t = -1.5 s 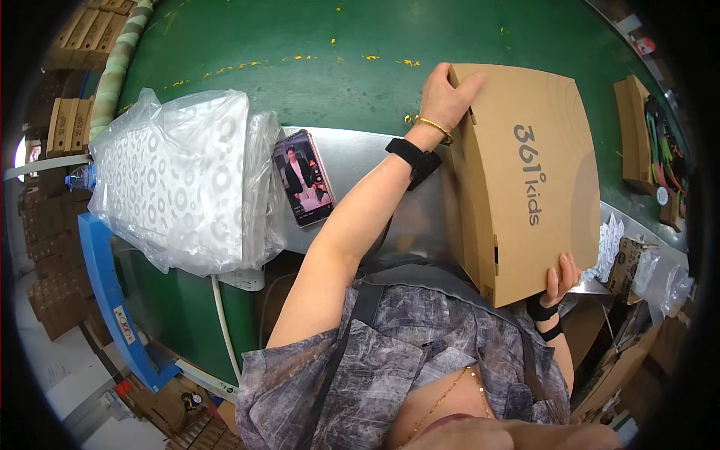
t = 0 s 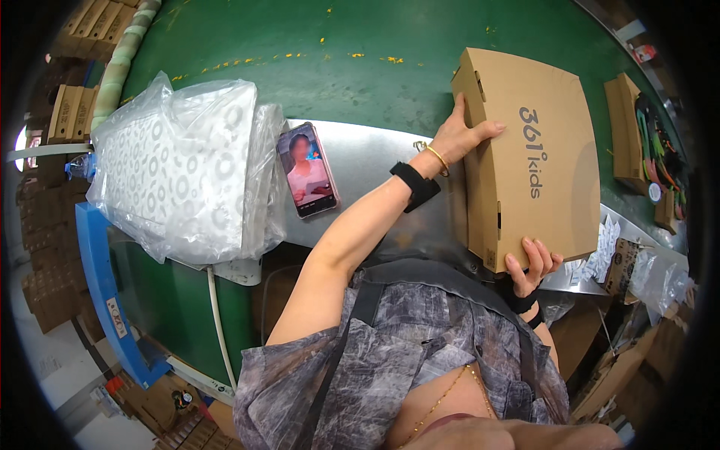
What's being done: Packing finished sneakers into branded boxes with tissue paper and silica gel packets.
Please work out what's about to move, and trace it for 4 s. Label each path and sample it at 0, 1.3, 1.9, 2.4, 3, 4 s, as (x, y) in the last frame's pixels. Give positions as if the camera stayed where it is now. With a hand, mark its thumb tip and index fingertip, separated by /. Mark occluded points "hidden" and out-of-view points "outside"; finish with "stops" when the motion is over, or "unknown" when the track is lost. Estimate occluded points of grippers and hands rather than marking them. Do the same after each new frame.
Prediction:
brown 361° kids shoebox: (526, 157) (155, 326) hidden hidden hidden hidden
small white silica gel packet: hidden hidden (557, 258) (519, 251) (524, 245) (529, 245)
left hand: (501, 129)/(468, 93) (403, 233)/(396, 188) unknown
right hand: (509, 259)/(503, 261) (499, 251)/(510, 234) (548, 255)/(558, 252) (527, 251)/(526, 250) (521, 246)/(530, 241) (526, 249)/(535, 238)

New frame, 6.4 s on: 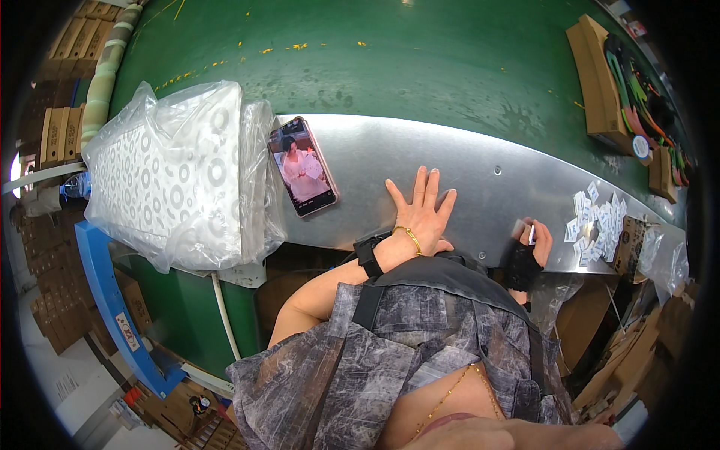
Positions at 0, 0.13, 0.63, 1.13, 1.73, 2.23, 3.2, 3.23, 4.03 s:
small white silica gel packet: (531, 234) (531, 234) (532, 234) hidden hidden (534, 235) (576, 255) (576, 254) (574, 224)

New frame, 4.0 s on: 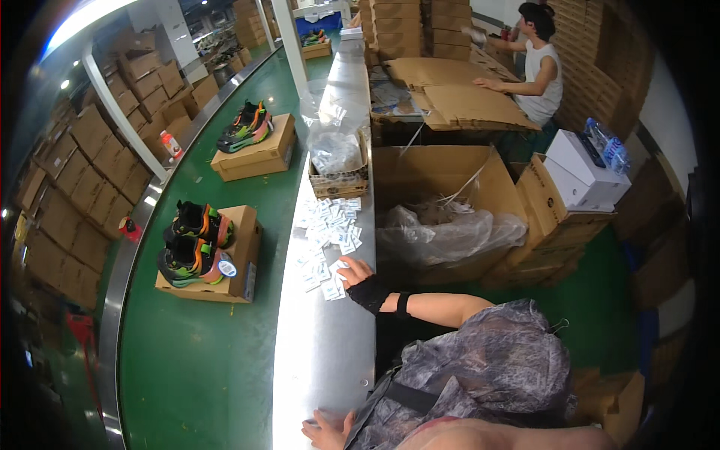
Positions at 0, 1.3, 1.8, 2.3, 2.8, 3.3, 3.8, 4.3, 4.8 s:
small white silica gel packet: (341, 267) hidden hidden (336, 415) (334, 410) (322, 410) (308, 409) (431, 334) hidden
left hand: (351, 416)/(317, 412) (341, 397)/(337, 398) (338, 405)/(335, 404) (342, 407)/(334, 408) (339, 408)/(332, 408) (336, 409)/(326, 402) (301, 402)/(301, 405) (433, 332)/(423, 336) (436, 343)/(430, 338)
right hand: (347, 281)/(341, 271) (353, 399)/(323, 394) (353, 409)/(324, 406) (351, 418)/(320, 413) (352, 411)/(321, 411) (330, 416)/(309, 416) (339, 380)/(324, 365) (502, 339)/(513, 324) (496, 360)/(500, 366)

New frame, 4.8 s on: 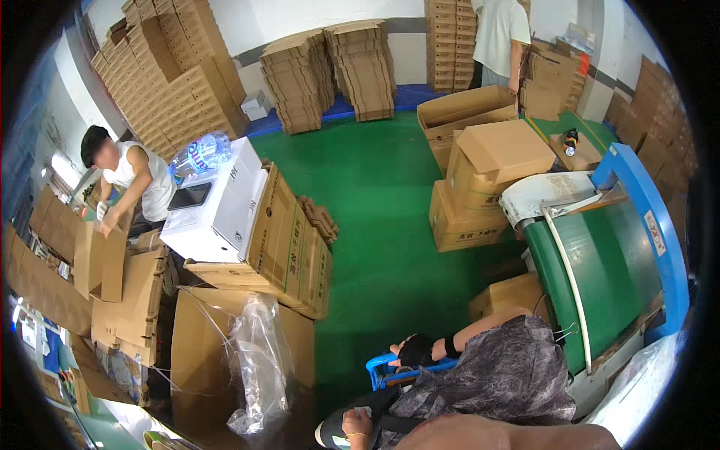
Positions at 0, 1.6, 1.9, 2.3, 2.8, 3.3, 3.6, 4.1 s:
small white silica gel packet: hidden (327, 424) outside hidden hidden hidden hidden hidden
left hand: (364, 411)/(359, 415) (314, 423)/(321, 425) outside unknown
right hand: (389, 367)/(399, 354) (384, 367)/(382, 362) (387, 362)/(385, 358) (395, 346)/(393, 343) (366, 356)/(364, 351) outside unknown

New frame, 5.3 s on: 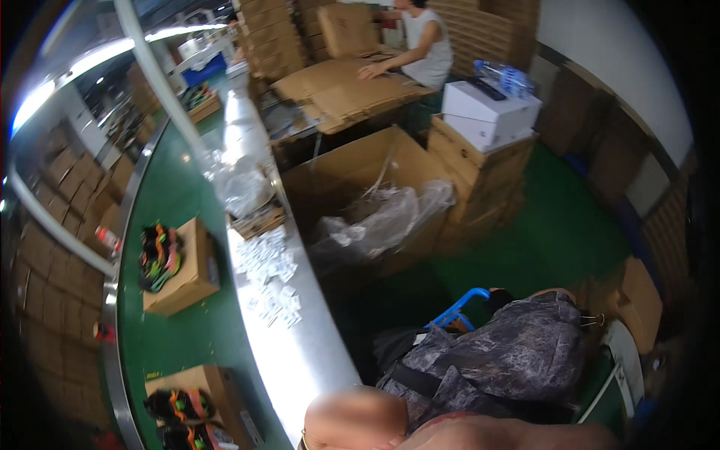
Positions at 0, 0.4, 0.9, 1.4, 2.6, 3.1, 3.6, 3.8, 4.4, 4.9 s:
brown 361° kids shoebox: (212, 407) (212, 407) (212, 407) (212, 407) (212, 407) (210, 447) outside outside (220, 449) outside
black sneaker with orange and green accents: (193, 439) (193, 439) (193, 439) outside (337, 444) stops
black sneaker with orange and green accents: (180, 405) (180, 405) (180, 405) (169, 437) (295, 444) (300, 440) stops
left hand: (382, 446)/(401, 430) (384, 433)/(402, 418) outside unknown
right hand: (415, 334)/(417, 326) (491, 333)/(495, 318) (336, 308)/(323, 299) (162, 422)/(156, 418) (303, 423)/(299, 417) outside (216, 439)/(195, 423) (189, 398)/(190, 396) (221, 327)/(221, 329) (256, 312)/(250, 310)

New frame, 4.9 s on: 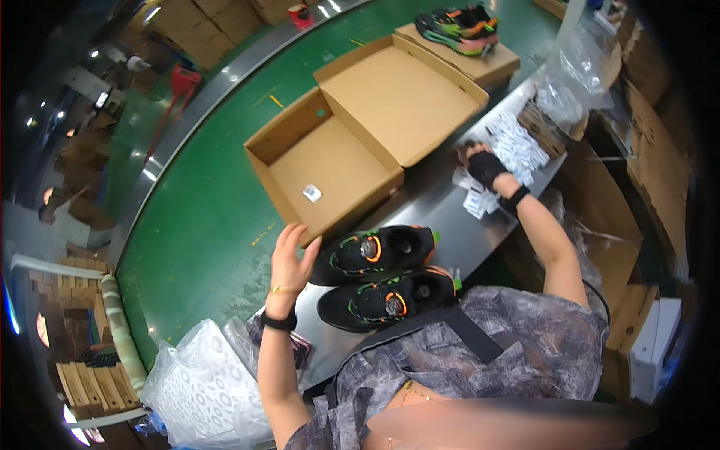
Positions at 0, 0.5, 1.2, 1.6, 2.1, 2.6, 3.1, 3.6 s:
white patterned tissue paper sheet: (205, 388) (204, 391) (197, 397) (161, 389) (200, 306) (275, 180) (369, 118) (353, 143)
left hand: (317, 243)/(305, 229) (217, 390)/(214, 392) (219, 385)/(222, 384) (144, 409)/(147, 400) (203, 177)/(209, 157) (298, 185)/(273, 172) (254, 226)/(253, 242) (256, 235)/(261, 234)
right hand: (471, 158)/(469, 152) (471, 169)/(465, 162) (465, 168)/(462, 164) (467, 171)/(458, 160) (337, 247)/(300, 193) (417, 77)/(414, 67) (484, 73)/(486, 73) (491, 71)/(497, 67)

